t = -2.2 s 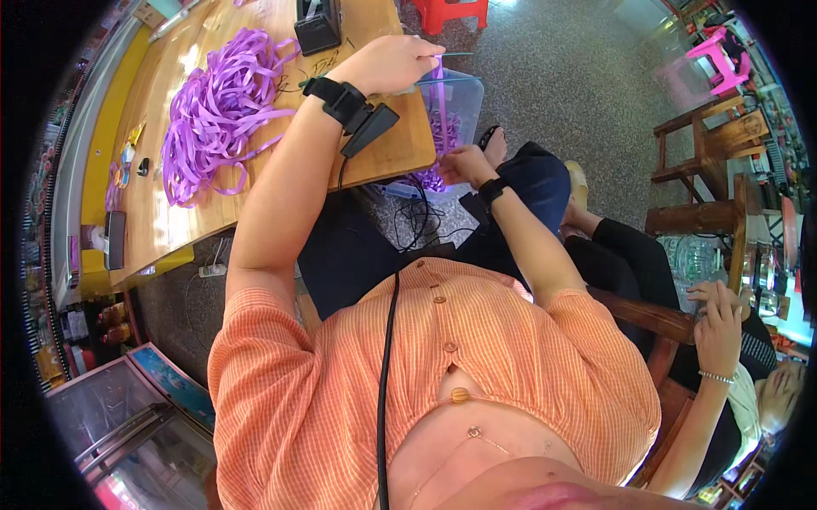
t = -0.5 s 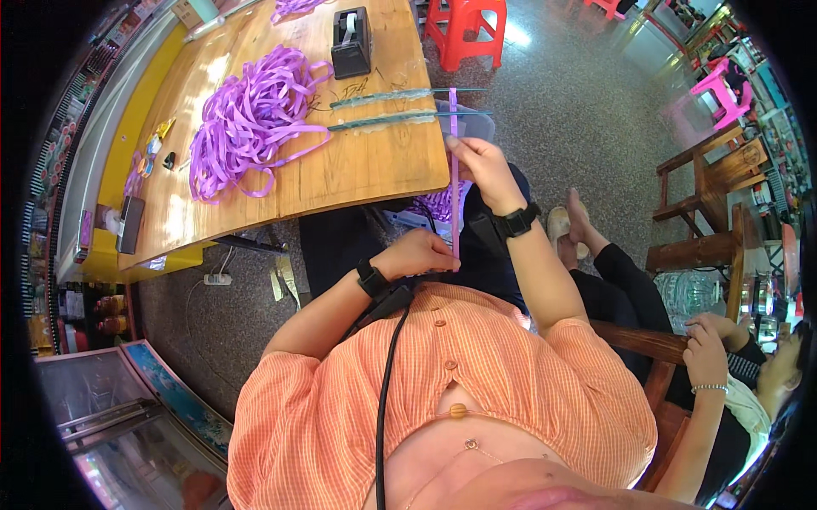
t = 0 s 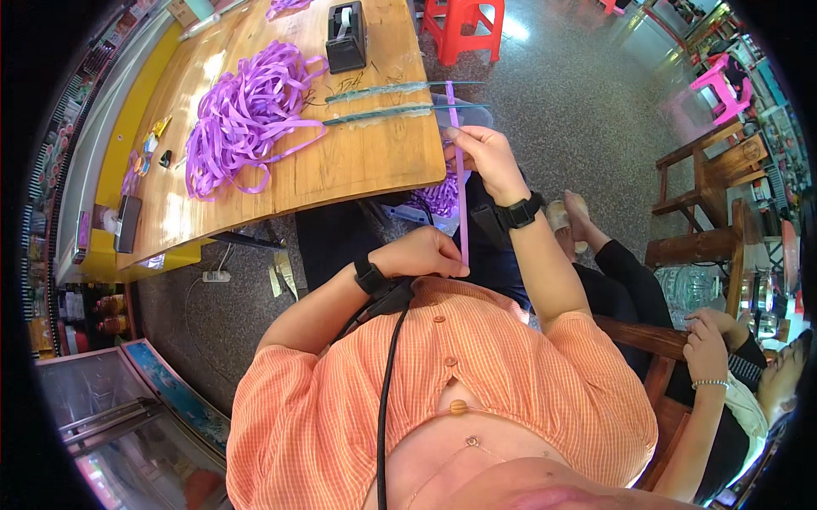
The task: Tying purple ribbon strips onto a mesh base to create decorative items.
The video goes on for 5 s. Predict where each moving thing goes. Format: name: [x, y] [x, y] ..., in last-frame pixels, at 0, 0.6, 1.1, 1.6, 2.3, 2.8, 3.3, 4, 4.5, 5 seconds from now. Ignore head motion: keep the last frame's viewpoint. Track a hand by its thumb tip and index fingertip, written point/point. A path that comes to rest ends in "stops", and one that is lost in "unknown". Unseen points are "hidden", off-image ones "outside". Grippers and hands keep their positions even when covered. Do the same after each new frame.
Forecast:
purple ribbon strip: [461, 178] [467, 180] [518, 147] [447, 61] [454, 105] [449, 103] [450, 103] [458, 135] [462, 86] [452, 81]
left hand: [462, 272]/[457, 271] [479, 287]/[471, 287] [485, 164]/[507, 152] [445, 62]/[439, 63] [446, 83]/[443, 84] [447, 80]/[443, 81] [446, 81]/[444, 81] [445, 80]/[443, 79] [444, 76]/[443, 73] [435, 59]/[438, 65]
right hand: [452, 132]/[444, 140] [479, 154]/[472, 146] [495, 115]/[476, 100] [448, 30]/[436, 27] [445, 118]/[443, 128] [442, 138]/[442, 123] [432, 143]/[436, 142] [462, 202]/[456, 198] [479, 67]/[469, 51] [449, 63]/[445, 57]

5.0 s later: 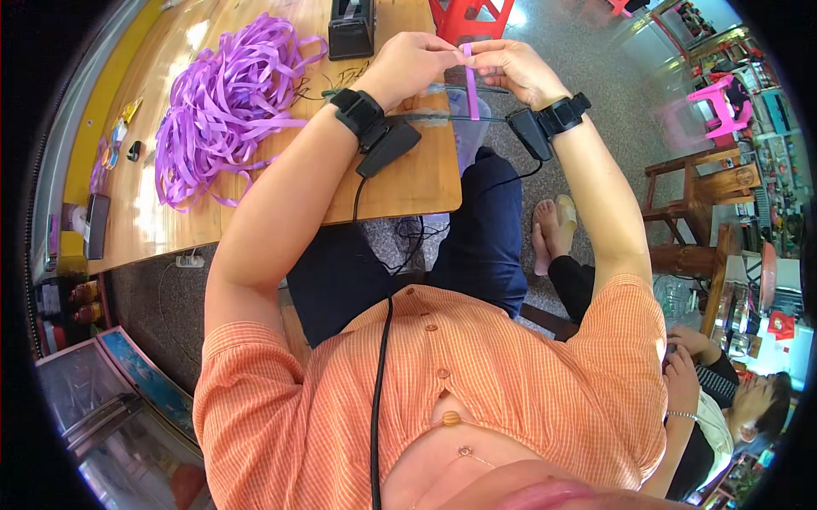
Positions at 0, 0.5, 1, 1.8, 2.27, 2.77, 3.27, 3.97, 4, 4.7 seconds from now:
purple ribbon strip: [471, 83] [474, 105] [466, 98] [472, 103] [471, 103] [479, 104] hidden hidden hidden [474, 102]
small piece of clear tape: hidden hidden hidden hidden hidden hidden outside [369, 53] [370, 49] [476, 96]
left hand: [458, 56]/[458, 63] [468, 84]/[463, 81] [463, 79]/[460, 78] [461, 82]/[451, 80] [472, 114]/[460, 126] [476, 129]/[467, 143] [484, 130]/[472, 145] [496, 125]/[474, 149] [497, 122]/[474, 147] [478, 122]/[458, 141]
right hand: [470, 60]/[464, 52] [483, 90]/[473, 85] [463, 115]/[452, 113] [471, 127]/[462, 130] [483, 126]/[470, 131] outside/[376, 8] outside/[368, 4] [367, 51]/[377, 59] [372, 46]/[382, 54] [482, 98]/[491, 96]

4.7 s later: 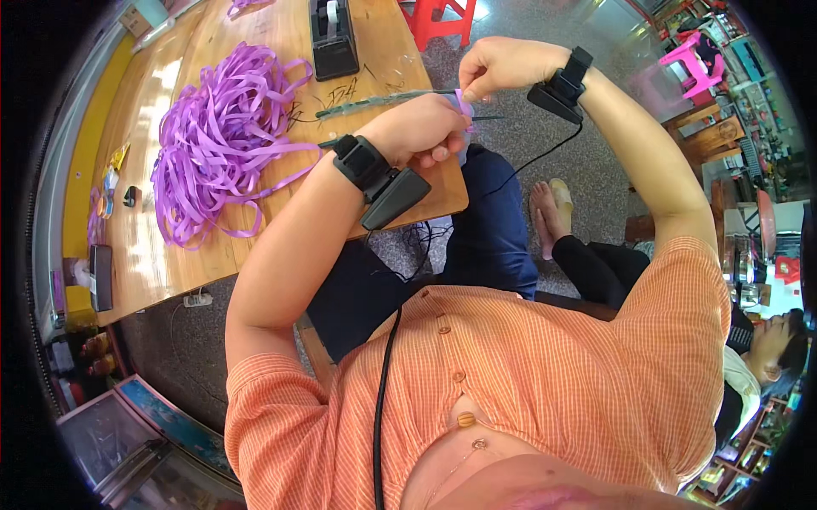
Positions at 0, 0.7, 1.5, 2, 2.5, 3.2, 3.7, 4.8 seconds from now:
right hand: [468, 98]/[476, 95] [468, 95]/[478, 83] [500, 94]/[487, 92] [466, 107]/[447, 107] [452, 105]/[432, 108] [476, 82]/[443, 103] [471, 97]/[458, 101] [676, 160]/[686, 161]

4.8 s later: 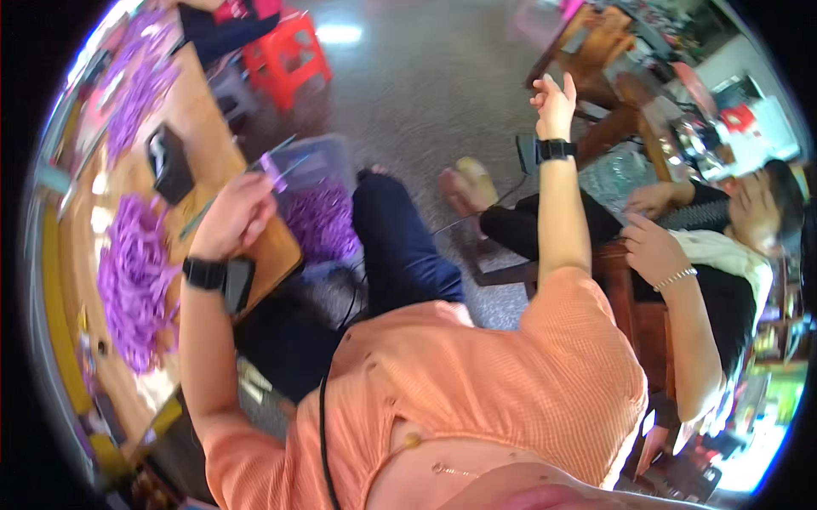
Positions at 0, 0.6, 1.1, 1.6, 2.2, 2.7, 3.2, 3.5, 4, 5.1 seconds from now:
purple ribbon strip: [273, 172] [285, 166] [347, 131] hidden hidden hidden hidden hidden hidden hidden
purple ribbon strip: hidden hidden hidden hidden hidden hidden [205, 261] [221, 259] [198, 261] [265, 240]
left hand: [270, 177]/[269, 200] [281, 178]/[277, 202] [229, 216]/[237, 206] unknown
right hand: [543, 80]/[559, 76] [286, 152]/[284, 162] [337, 127]/[338, 133] [313, 177]/[312, 172] [322, 186]/[317, 169] [384, 149]/[374, 117] [404, 140]/[405, 77] [477, 113]/[489, 81] [253, 270]/[250, 256] [363, 178]/[349, 180]

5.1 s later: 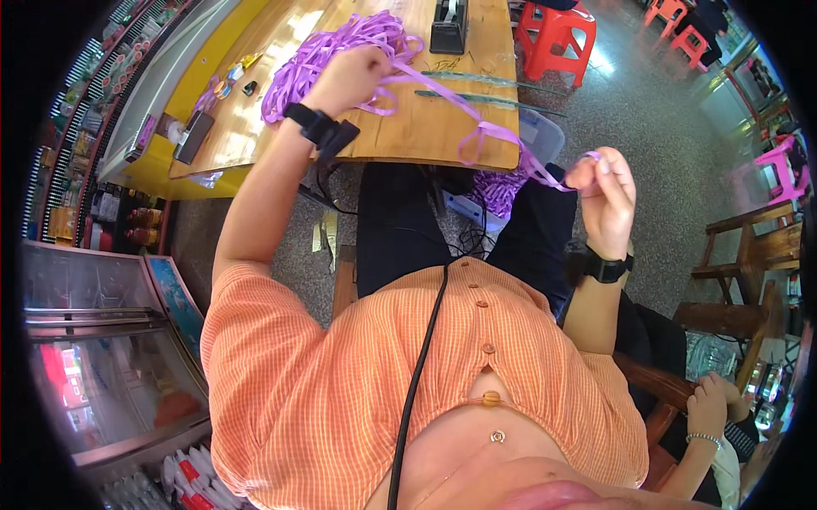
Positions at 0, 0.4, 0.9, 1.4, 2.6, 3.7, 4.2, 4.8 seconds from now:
purple ribbon strip: [500, 134] [577, 201] [560, 147] [572, 135] [537, 103] [517, 175] [520, 173] [524, 166]
left hand: [382, 67]/[383, 63] [283, 31]/[279, 32] [548, 141]/[550, 162] [563, 130]/[563, 143] [529, 84]/[541, 83] [543, 140]/[553, 136] [513, 215]/[515, 212] [515, 224]/[512, 223]
right hand: [603, 162]/[593, 154] [654, 169]/[639, 157] [578, 145]/[569, 151] [577, 140]/[574, 122] [535, 103]/[526, 92] [503, 232]/[499, 239] [503, 244]/[497, 250] [526, 181]/[516, 183]

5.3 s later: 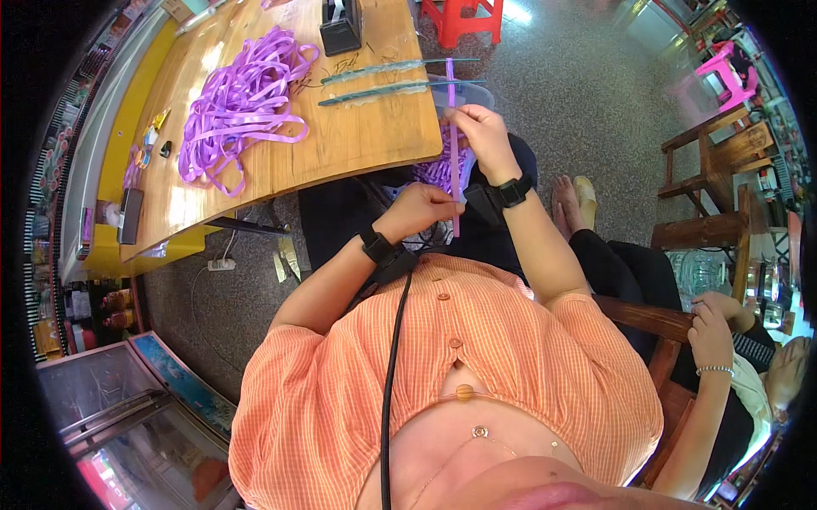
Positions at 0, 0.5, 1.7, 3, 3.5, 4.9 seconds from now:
purple ribbon strip: [454, 148] [455, 146] [466, 155] [457, 28] [448, 44] [452, 98]
left hand: [459, 207]/[457, 211] [461, 209]/[459, 211] [476, 253]/[467, 250] outside [444, 55]/[440, 56] [442, 60]/[441, 58]
right hand: [450, 111]/[445, 121] [449, 88]/[446, 94] [454, 90]/[451, 96] [453, 6]/[456, 5] [438, 47]/[444, 54] [446, 133]/[445, 136]

